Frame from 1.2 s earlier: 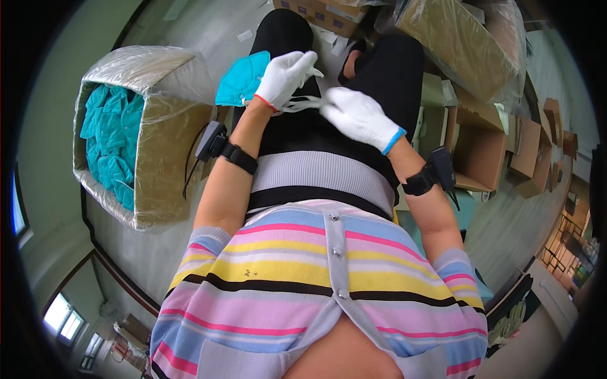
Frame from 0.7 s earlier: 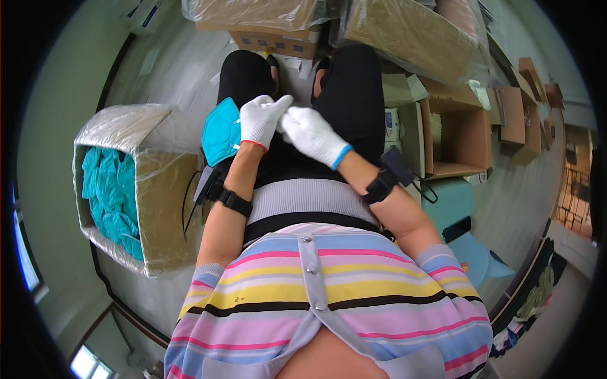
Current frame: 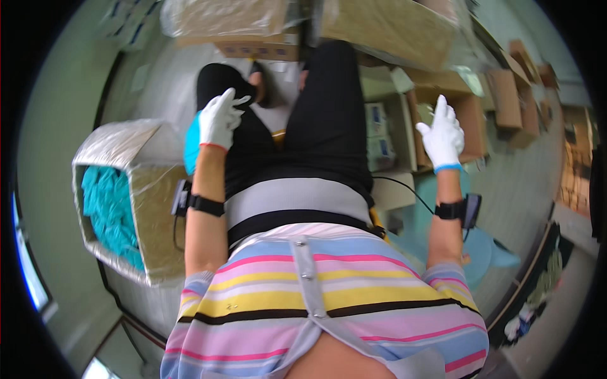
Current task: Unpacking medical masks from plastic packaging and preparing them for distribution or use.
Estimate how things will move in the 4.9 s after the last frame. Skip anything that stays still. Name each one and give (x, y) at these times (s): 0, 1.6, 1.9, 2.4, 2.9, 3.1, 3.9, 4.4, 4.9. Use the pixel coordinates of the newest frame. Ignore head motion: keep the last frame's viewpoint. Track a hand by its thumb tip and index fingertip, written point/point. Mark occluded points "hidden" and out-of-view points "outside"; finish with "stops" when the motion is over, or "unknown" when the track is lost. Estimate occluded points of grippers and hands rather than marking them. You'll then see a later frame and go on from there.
teal folded face masks: (193, 144) (250, 135) (226, 127) (237, 134) (252, 111) (247, 120) (250, 128) (233, 107) (134, 149)
bundle of white elastic ear straps: (239, 100) (275, 99) (338, 121) (264, 105) (304, 108) (294, 106) (277, 71) (277, 114) (308, 56)
left hand: (229, 89)/(228, 103) (226, 98)/(226, 103) (201, 108)/(205, 114) (213, 69)/(220, 93) (220, 68)/(220, 92) (241, 87)/(241, 89) (241, 86)/(234, 99) (215, 75)/(215, 89) (118, 146)/(122, 141)
right hand: (422, 120)/(442, 96) (268, 98)/(265, 110) (358, 96)/(353, 113) (258, 122)/(247, 125) (275, 115)/(275, 109) (262, 124)/(264, 119) (271, 62)/(272, 68) (297, 98)/(304, 120) (328, 36)/(312, 61)

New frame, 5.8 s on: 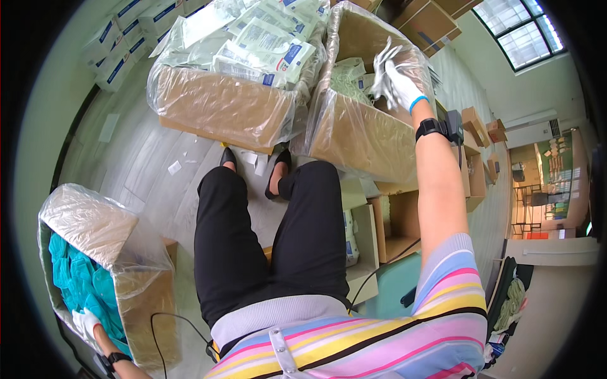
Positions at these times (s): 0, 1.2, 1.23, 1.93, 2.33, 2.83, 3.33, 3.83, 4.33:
white plastic mask pouches: hidden (331, 219) (334, 220) (381, 224) (329, 258) (321, 270) (322, 278) (318, 275) (337, 259)
left hand: (81, 305)/(72, 305) (174, 223)/(177, 212) (177, 223)/(181, 212) (305, 243)/(312, 231) (345, 241)/(345, 225) (326, 238)/(327, 232) (334, 238)/(333, 236) (331, 235)/(330, 235) (282, 300)/(282, 301)
right hand: (394, 61)/(387, 70) (340, 229)/(339, 230) (340, 231)/(342, 232) (404, 235)/(406, 222) (362, 244)/(354, 224) (349, 232)/(346, 228) (342, 226)/(339, 228) (333, 221)/(328, 226) (365, 208)/(358, 210)

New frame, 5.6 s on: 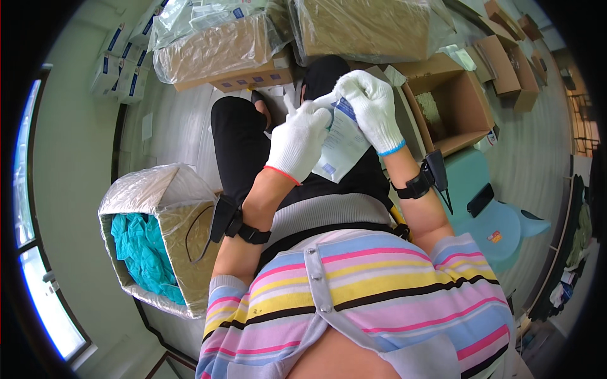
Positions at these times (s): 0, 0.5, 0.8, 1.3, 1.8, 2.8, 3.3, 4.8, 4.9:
white plastic mask pouches: (340, 142) (319, 148) (322, 152) (357, 166) (344, 162) (343, 155) (381, 132) outside outside
teal folded face mask: hidden (207, 128) (279, 159) (295, 142) (306, 159) (300, 168) (252, 242) (232, 192) (226, 190)
teal folded face mask: hidden hidden hidden hidden hidden hidden (357, 130) (232, 144) (227, 145)
left hand: (322, 127)/(324, 121) (178, 72)/(186, 78) (311, 104)/(302, 99) (354, 134)/(355, 128) (318, 108)/(317, 98) (326, 121)/(324, 115) (265, 191)/(260, 188) (211, 153)/(214, 149) (207, 149)/(210, 146)
right hand: (341, 83)/(340, 89) (331, 90)/(332, 94) (324, 80)/(324, 86) (319, 89)/(321, 99) (327, 80)/(328, 91) (327, 81)/(328, 93) (400, 62)/(396, 72) outside outside

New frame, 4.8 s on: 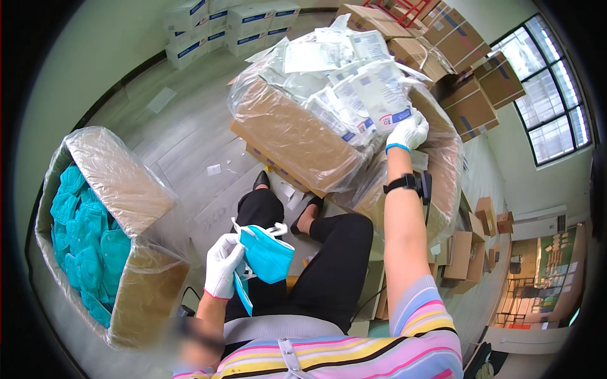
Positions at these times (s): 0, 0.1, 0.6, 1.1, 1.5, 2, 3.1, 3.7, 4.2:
white plastic mask pouches: (379, 97) (360, 99) hidden hidden hidden hidden hidden hidden hidden
teal folded face mask: (243, 294) (239, 289) (245, 273) (251, 237) (263, 234) (326, 269) (309, 266) (315, 300) (317, 299)
teal folded face mask: (267, 253) (261, 250) (274, 222) (334, 254) (377, 272) (320, 300) (309, 273) (315, 304) (317, 303)
left hand: (241, 243)/(244, 241) (238, 236)/(242, 234) (245, 217)/(247, 215) (265, 187)/(268, 191) (306, 180)/(318, 198) (376, 227)/(371, 223) (303, 256)/(308, 245) (303, 288)/(314, 270) (319, 286)/(321, 269)
right hand: (420, 112)/(413, 110) (397, 106)/(395, 108) (376, 130)/(382, 127) (358, 248)/(350, 254) (395, 277)/(388, 277) (348, 277)/(335, 281) (314, 297)/(313, 291) (334, 285)/(336, 278) (334, 279)/(338, 269)

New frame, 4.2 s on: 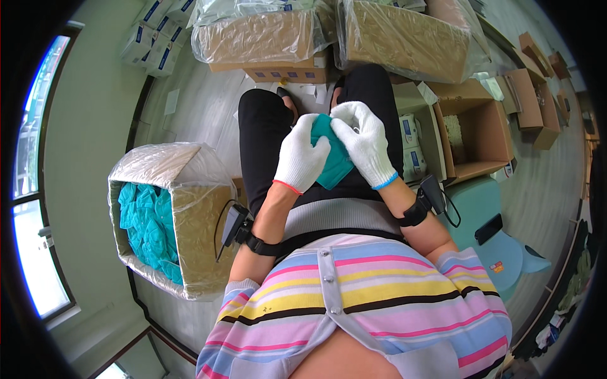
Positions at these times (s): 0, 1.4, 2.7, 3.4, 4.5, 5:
teal folded face mask: (331, 154) (263, 160) (239, 162) (240, 158) (225, 160) (227, 160)
teal folded face mask: (333, 159) (265, 164) (238, 167) (240, 162) (226, 164) (228, 165)
left hand: (323, 138)/(319, 120) (249, 143)/(252, 124) (289, 128)/(292, 124) (287, 127)/(283, 140) (239, 112)/(244, 137) (244, 116)/(249, 139)
right hand: (335, 123)/(337, 111) (380, 129)/(368, 129) (298, 137)/(301, 141) (295, 141)/(296, 158) (308, 155)/(307, 153) (301, 160)/(303, 155)

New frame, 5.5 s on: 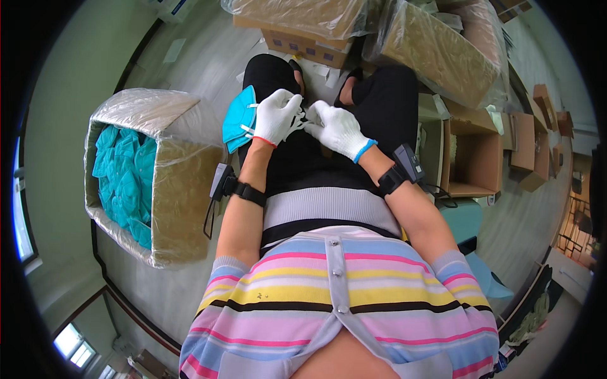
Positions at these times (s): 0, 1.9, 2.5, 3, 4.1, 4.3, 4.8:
left hand: (299, 97)/(297, 102) (275, 87)/(275, 98) (293, 82)/(298, 93) (291, 83)/(287, 86) (284, 94)/(282, 105) (278, 88)/(278, 96) (286, 88)/(277, 97)
right hand: (309, 127)/(314, 115) (330, 146)/(333, 160) (296, 102)/(298, 102) (321, 112)/(310, 117) (320, 136)/(325, 148) (348, 151)/(351, 161) (507, 165)/(485, 145)

